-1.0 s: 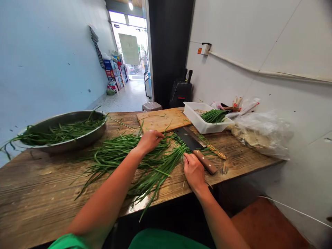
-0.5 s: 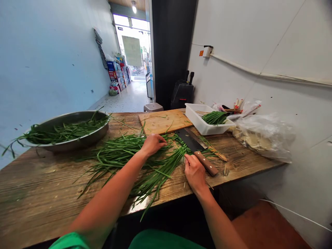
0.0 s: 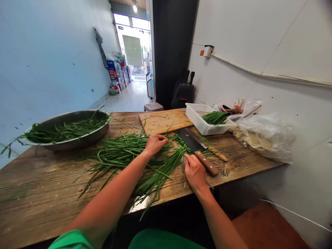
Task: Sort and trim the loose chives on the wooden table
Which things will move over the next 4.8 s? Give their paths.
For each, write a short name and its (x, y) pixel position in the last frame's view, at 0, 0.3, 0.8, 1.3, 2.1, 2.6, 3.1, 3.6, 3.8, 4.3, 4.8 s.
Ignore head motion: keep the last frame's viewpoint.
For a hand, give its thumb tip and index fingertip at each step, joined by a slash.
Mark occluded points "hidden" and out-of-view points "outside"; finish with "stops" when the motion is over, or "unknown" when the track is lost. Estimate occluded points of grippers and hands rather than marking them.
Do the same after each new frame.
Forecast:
left hand: (167, 140)/(167, 141) (168, 140)/(168, 141) (168, 141)/(169, 141) (168, 141)/(169, 141) (168, 140)/(168, 140) (168, 141)/(169, 141) (171, 145)/(173, 145) (160, 141)/(161, 141) (158, 142)/(158, 141) (163, 139)/(163, 140) (169, 141)/(170, 142)

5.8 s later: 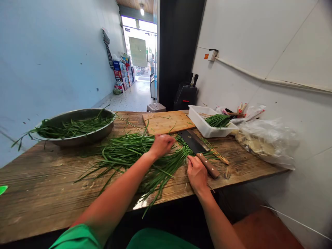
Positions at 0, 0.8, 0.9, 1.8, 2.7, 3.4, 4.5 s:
left hand: (173, 143)/(175, 145) (160, 140)/(161, 141) (162, 139)/(163, 140) (170, 140)/(171, 144) (171, 140)/(171, 144) (175, 145)/(175, 149) (172, 146)/(173, 146)

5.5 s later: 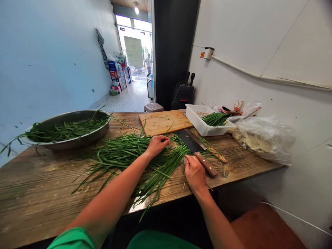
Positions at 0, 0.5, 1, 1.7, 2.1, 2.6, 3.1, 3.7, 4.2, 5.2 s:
bunch of green chives on a skewer: (164, 170) (164, 170) (165, 171) (165, 171) (165, 171) (164, 171) (166, 171) (166, 170) (172, 161) (158, 85)
left hand: (169, 141)/(170, 142) (169, 142)/(171, 141) (171, 143)/(173, 143) (168, 140)/(169, 140) (169, 141)/(170, 141) (169, 141)/(170, 141) (174, 148)/(177, 147) (159, 147)/(159, 140) (154, 163)/(163, 152) (118, 182)/(109, 175)
right hand: (188, 159)/(184, 156) (188, 160)/(184, 156) (188, 160)/(184, 156) (188, 159)/(184, 156) (188, 159)/(183, 156) (187, 159)/(183, 156) (188, 159)/(184, 156) (190, 159)/(186, 156) (195, 157)/(192, 152) (184, 57)/(178, 60)

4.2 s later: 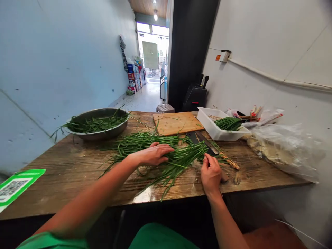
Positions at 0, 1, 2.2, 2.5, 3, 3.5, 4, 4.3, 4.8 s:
bunch of green chives on a skewer: (183, 159) (178, 88) (175, 163) (175, 163) (177, 161) stops
left hand: (166, 159)/(174, 150) (135, 172)/(128, 165) (140, 141)/(139, 141) (153, 143)/(152, 145) (180, 138)/(181, 140) (183, 140)/(184, 140) stops
right hand: (206, 158)/(203, 153) (205, 63)/(198, 65) (201, 160)/(197, 157) stops

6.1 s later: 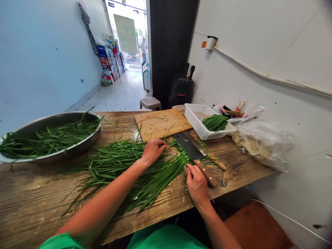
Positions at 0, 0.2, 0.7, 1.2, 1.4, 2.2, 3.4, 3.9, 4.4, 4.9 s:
left hand: (166, 146)/(166, 146) (170, 148)/(171, 148) (174, 147)/(173, 155) (172, 149)/(172, 158) (172, 148)/(172, 158) (169, 149)/(168, 149) (148, 147)/(146, 147) (158, 142)/(158, 142) (172, 147)/(171, 148) (172, 147)/(171, 149)

